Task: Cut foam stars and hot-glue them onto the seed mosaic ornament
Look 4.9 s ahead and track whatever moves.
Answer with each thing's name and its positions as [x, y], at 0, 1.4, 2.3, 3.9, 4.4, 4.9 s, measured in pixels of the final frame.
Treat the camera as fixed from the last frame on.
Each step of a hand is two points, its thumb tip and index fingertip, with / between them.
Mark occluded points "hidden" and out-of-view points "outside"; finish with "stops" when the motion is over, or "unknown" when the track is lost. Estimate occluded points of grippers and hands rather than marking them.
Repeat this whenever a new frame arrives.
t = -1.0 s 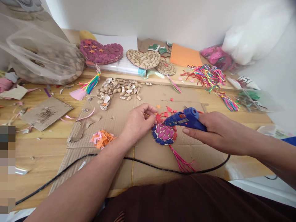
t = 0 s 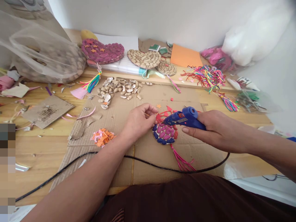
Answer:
blue hot glue gun: [185, 118] [188, 118] hidden hidden hidden [215, 110]
red foam star: [159, 117] [159, 117] [157, 111] hidden [155, 107] [151, 107]
left hand: [156, 116]/[157, 113] [157, 117]/[158, 114] [155, 113]/[156, 108] [158, 113]/[160, 107] [151, 110]/[155, 105] [148, 108]/[150, 106]
right hand: [182, 128]/[196, 131] [185, 129]/[205, 136] unknown

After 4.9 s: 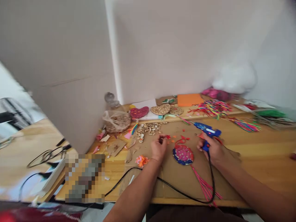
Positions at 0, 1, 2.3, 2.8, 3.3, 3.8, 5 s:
blue hot glue gun: [208, 132] [206, 130] [203, 131] [203, 131] [203, 130] [205, 129] [196, 133]
red foam star: [167, 137] [169, 137] [171, 138] [170, 137] [169, 137] [170, 138] [174, 142]
left hand: [165, 138]/[166, 136] [167, 137]/[165, 136] [170, 139]/[169, 138] [168, 138]/[167, 134] [169, 138]/[166, 135] [170, 138]/[167, 136] [174, 142]/[172, 140]
right hand: [202, 132]/[201, 138] [200, 133]/[199, 136] [197, 134]/[198, 136] [197, 134]/[198, 137] [198, 134]/[197, 135] [200, 132]/[198, 134] [194, 137]/[193, 140]

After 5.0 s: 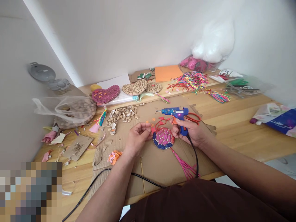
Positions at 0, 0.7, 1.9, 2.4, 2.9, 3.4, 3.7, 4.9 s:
blue hot glue gun: [179, 115] [178, 115] [188, 110] [227, 90] [186, 119] [173, 122] [172, 121] [167, 120]
red foam star: [153, 129] [153, 129] [154, 127] [160, 130] hidden hidden hidden hidden
left hand: [153, 129]/[151, 126] [153, 129]/[151, 126] [153, 128]/[152, 125] [157, 132]/[159, 129] [165, 147]/[174, 145] [167, 150]/[172, 150] stops
right hand: [176, 120]/[176, 123] [175, 121]/[175, 124] [185, 111]/[182, 116] [224, 91]/[217, 103] [185, 130]/[194, 133] [173, 131]/[182, 134] [171, 130]/[181, 132] [167, 128]/[179, 130]

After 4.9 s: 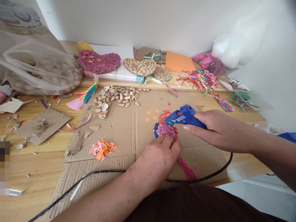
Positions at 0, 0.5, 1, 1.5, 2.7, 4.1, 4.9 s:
blue hot glue gun: [184, 117] [185, 116] [187, 115] [186, 118] [190, 109] stops
left hand: [172, 152]/[177, 151] [171, 152]/[176, 152] [170, 151]/[175, 152] [170, 151]/[174, 153] [165, 126]/[159, 122] [161, 126]/[163, 123] [160, 125]/[163, 123]
right hand: [183, 127]/[196, 132] [184, 126]/[194, 131] [187, 124]/[200, 132] [186, 128]/[193, 133] [189, 108]/[185, 120] [186, 110]/[183, 122] [187, 110]/[180, 117]

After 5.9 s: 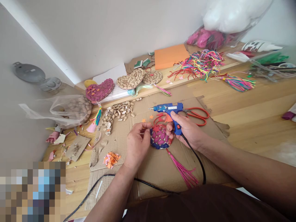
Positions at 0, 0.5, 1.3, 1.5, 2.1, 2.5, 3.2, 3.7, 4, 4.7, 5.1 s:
blue hot glue gun: [172, 110] [172, 110] [171, 110] [171, 110] [171, 110] [171, 110] [171, 111] [171, 111] [171, 111] [173, 112] [180, 109]
left hand: [148, 130]/[152, 126] [150, 138]/[158, 129] [151, 139]/[158, 129] [152, 139]/[158, 129] [153, 140]/[158, 129] [147, 139]/[154, 127] [149, 138]/[157, 129] [150, 137]/[157, 129] [151, 138]/[158, 129] [148, 138]/[157, 128] [148, 140]/[151, 124]
right hand: [170, 112]/[171, 124] [169, 112]/[169, 120] [169, 113]/[171, 122] [169, 113]/[170, 122] [169, 112]/[170, 122] [169, 112]/[170, 124] [169, 112]/[170, 122] [170, 112]/[169, 122] [170, 113]/[169, 122] [170, 113]/[171, 126] [178, 110]/[175, 119]

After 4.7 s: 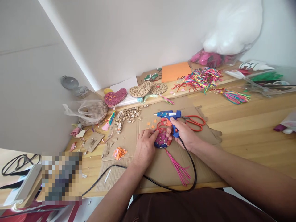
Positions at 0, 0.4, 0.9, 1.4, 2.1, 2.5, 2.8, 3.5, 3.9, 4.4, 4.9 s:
blue hot glue gun: [172, 117] [178, 115] [175, 118] stops
orange foam star: [147, 129] [147, 129] [147, 129] [147, 129] [147, 129] [148, 129] [147, 130] hidden hidden [154, 138] [154, 138]
left hand: [151, 138]/[159, 130] [151, 139]/[154, 126] [150, 144]/[157, 135] [152, 142]/[161, 134] [144, 131]/[145, 130] [147, 129]/[146, 130] [146, 131]/[145, 131] [145, 133]/[145, 134] [147, 133]/[145, 131] [155, 138]/[154, 137] [155, 139]/[154, 137]
right hand: [169, 117]/[170, 128] [175, 115]/[174, 123] [173, 117]/[173, 126] [172, 118]/[172, 128] [173, 116]/[173, 124] [172, 116]/[170, 124] [172, 117]/[170, 124] [172, 116]/[170, 124] [172, 116]/[173, 126] stops

